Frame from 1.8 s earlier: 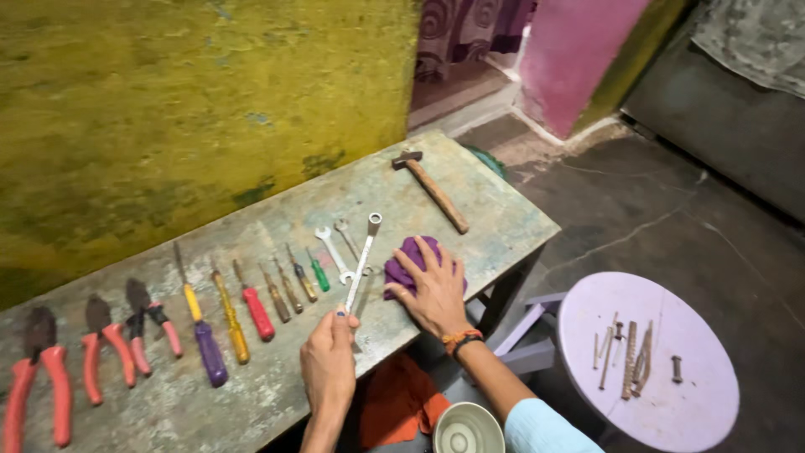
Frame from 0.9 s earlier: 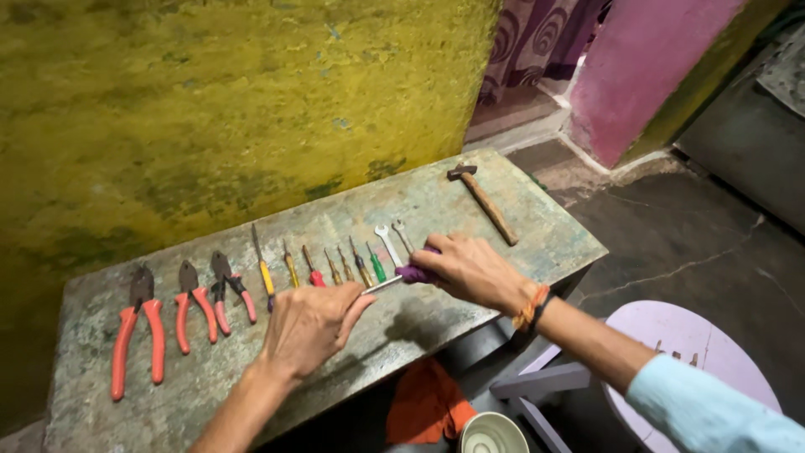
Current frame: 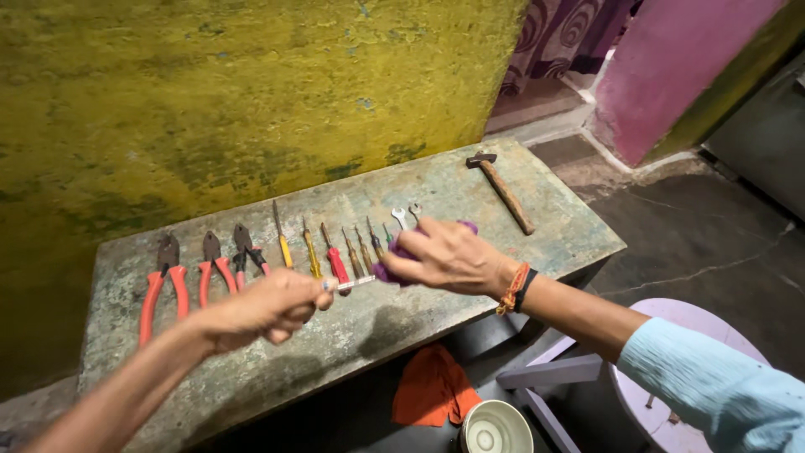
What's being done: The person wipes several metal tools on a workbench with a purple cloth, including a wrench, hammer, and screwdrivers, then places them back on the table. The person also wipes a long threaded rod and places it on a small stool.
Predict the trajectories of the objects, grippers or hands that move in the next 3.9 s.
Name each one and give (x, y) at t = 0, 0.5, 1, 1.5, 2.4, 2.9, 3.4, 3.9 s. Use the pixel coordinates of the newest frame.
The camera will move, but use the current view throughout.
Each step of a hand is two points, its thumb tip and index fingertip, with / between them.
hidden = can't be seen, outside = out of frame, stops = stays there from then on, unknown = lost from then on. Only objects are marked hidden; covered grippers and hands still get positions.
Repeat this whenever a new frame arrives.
long silver ring wrench: (358, 282) (358, 307) (352, 311) (363, 308) (366, 300) (363, 302) (362, 301) (355, 290)
purple cloth: (409, 257) (427, 313) (405, 265) (433, 315) (411, 254) (438, 306) (406, 263) (407, 258)
left hand: (332, 287)/(319, 312) (335, 325)/(301, 322) (322, 321)/(314, 346) (348, 320)/(317, 313) (340, 315)/(334, 343) (345, 310)/(312, 304) (336, 310)/(332, 332) (340, 305)/(325, 314)
right hand: (407, 261)/(386, 251) (399, 313)/(411, 320) (413, 275)/(397, 267) (408, 329)/(416, 325) (416, 255)/(404, 250) (409, 326)/(422, 326) (405, 266)/(400, 256) (403, 263)/(403, 253)

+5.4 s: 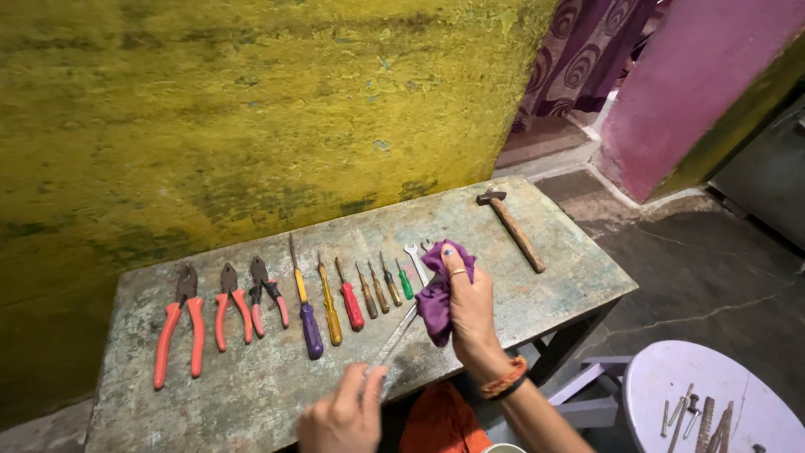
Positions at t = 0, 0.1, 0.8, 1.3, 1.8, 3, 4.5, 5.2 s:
long silver ring wrench: (395, 337) (404, 342) (414, 354) (413, 359) (383, 339) (395, 335) (381, 324) (374, 328)
purple cloth: (441, 289) (446, 281) (442, 280) (441, 279) (411, 260) (427, 259) (412, 267) (409, 270)
left hand: (376, 370)/(374, 370) (391, 371)/(389, 379) (384, 386)/(389, 418) (386, 383)/(387, 412) (361, 355)/(365, 382) (372, 344)/(369, 366) (369, 332)/(367, 370) (367, 339)/(357, 353)
right hand: (449, 250)/(428, 265) (449, 246)/(431, 253) (440, 262)/(425, 252) (438, 240)/(429, 240) (406, 234)/(406, 226) (438, 233)/(425, 236) (402, 253)/(409, 245) (401, 260)/(405, 252)

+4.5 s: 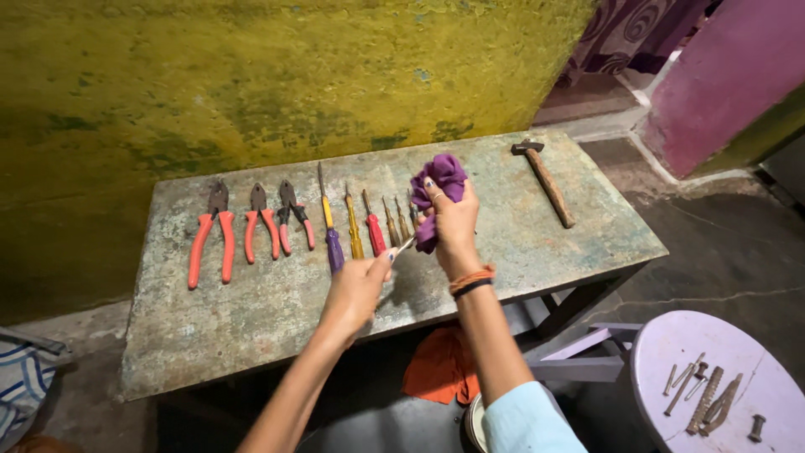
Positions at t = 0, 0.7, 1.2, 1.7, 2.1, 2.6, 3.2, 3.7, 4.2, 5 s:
long silver ring wrench: (401, 249) (394, 252) (421, 261) (401, 258) (410, 261) (407, 259) (391, 249) (414, 254) (406, 252) (403, 251)
purple cloth: (438, 196) (435, 199) (454, 202) (427, 204) (441, 197) (443, 199) (430, 186) (450, 192) (434, 193) (432, 193)
left hand: (389, 255)/(384, 290) (387, 261)/(376, 275) (398, 271)/(394, 299) (387, 264)/(379, 296) (386, 273)/(389, 305) (385, 271)/(386, 301) (381, 267)/(372, 279) (388, 268)/(385, 301) stops
right hand: (429, 181)/(437, 174) (428, 188)/(432, 180) (466, 180)/(458, 182) (425, 179)/(422, 179) (447, 169)/(432, 169) (445, 169)/(429, 173) (420, 169)/(426, 156) (459, 161)/(441, 159) (440, 160)/(426, 167) (434, 172)/(425, 169)

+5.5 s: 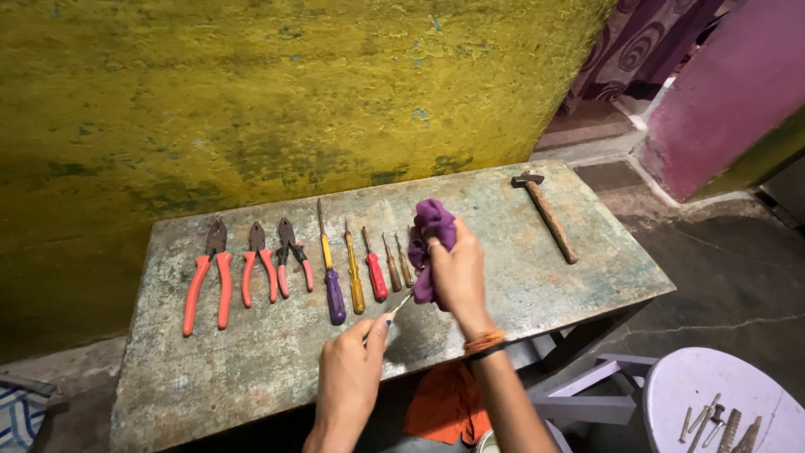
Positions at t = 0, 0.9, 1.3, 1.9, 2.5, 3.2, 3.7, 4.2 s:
long silver ring wrench: (399, 307) (404, 300) (419, 306) (421, 322) (414, 319) (413, 319) (393, 322) (379, 284)
purple cloth: (430, 244) (428, 291) (427, 276) (412, 300) (399, 322) (410, 331) (390, 331) (376, 284)
left hand: (382, 319)/(381, 335) (382, 323)/(382, 354) (390, 316)/(402, 328) (389, 244)/(397, 250) (394, 227)/(412, 242) (376, 218)/(399, 237) (326, 213)/(350, 227) (299, 194)/(328, 207)
right hand: (432, 235)/(429, 222) (446, 254)/(408, 257) (431, 251)/(421, 256) (410, 290)/(402, 284) (389, 284)/(385, 287) (389, 273)/(383, 292) (381, 305)/(376, 294) (379, 290)/(382, 277)

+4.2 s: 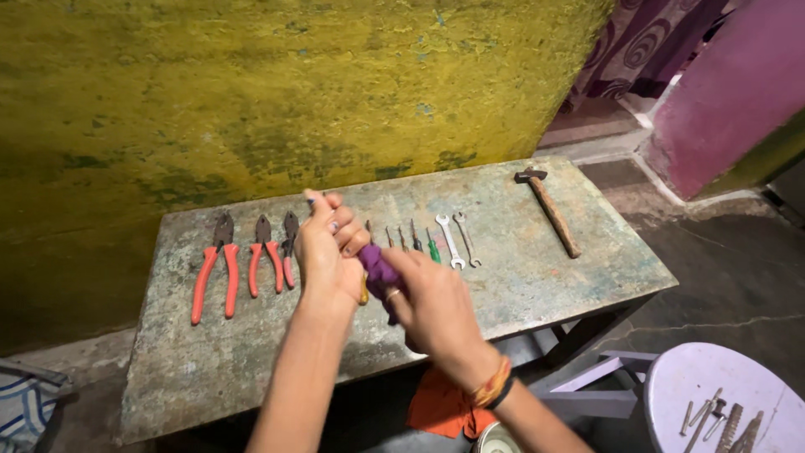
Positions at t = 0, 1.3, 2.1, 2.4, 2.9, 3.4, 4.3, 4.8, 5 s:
long silver ring wrench: (384, 277) (365, 289) (380, 306) (371, 294) (364, 303) (405, 307) (398, 280) (400, 315) (393, 296)
purple cloth: (381, 277) (415, 335) (431, 350) (393, 309) (426, 332) (443, 318) (393, 286) (423, 338) (395, 302)
left hand: (306, 188)/(334, 201) (288, 195)/(308, 213) (298, 216)/(318, 233) (281, 238)/(309, 245) (256, 249)/(281, 258) (311, 239)/(340, 248) (325, 220)/(344, 229) (326, 188)/(330, 248) (306, 205)/(335, 246)
right hand: (384, 282)/(387, 269) (390, 319)/(370, 313) (398, 310)/(386, 326) (405, 320)/(388, 286) (412, 303)/(402, 310) (391, 318)/(389, 294) (402, 299)/(387, 263) (386, 300)/(384, 312) (396, 308)/(380, 285)

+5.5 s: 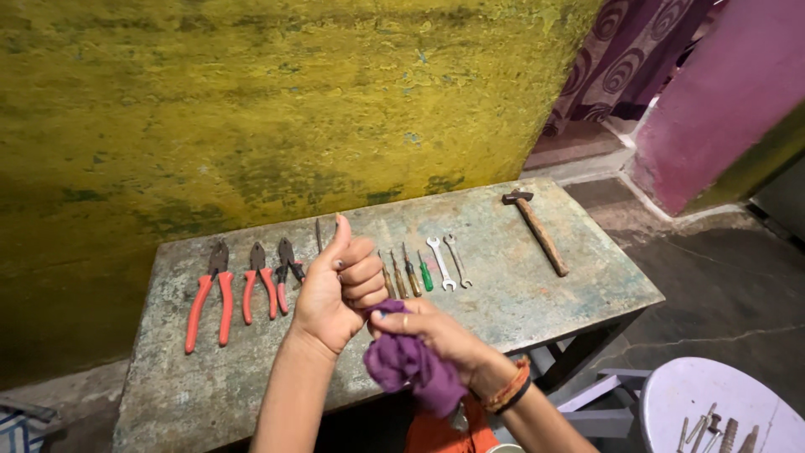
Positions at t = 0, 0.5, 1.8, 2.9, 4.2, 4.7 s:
long silver ring wrench: (392, 336) (388, 310) (390, 334) (351, 315) (346, 306) (338, 317)
purple cloth: (409, 360) (380, 314) (411, 351) (385, 336) (417, 334) (395, 315)
left hand: (335, 215)/(334, 267) (307, 248)/(336, 273) (333, 210)/(339, 258) (268, 232)/(293, 263) (227, 236)/(255, 272) (226, 281)/(259, 294)
right hand: (377, 320)/(378, 331) (386, 326)/(377, 306) (380, 316)/(375, 327) (384, 345)/(376, 326) (394, 330)/(394, 322) (398, 325)/(404, 309)

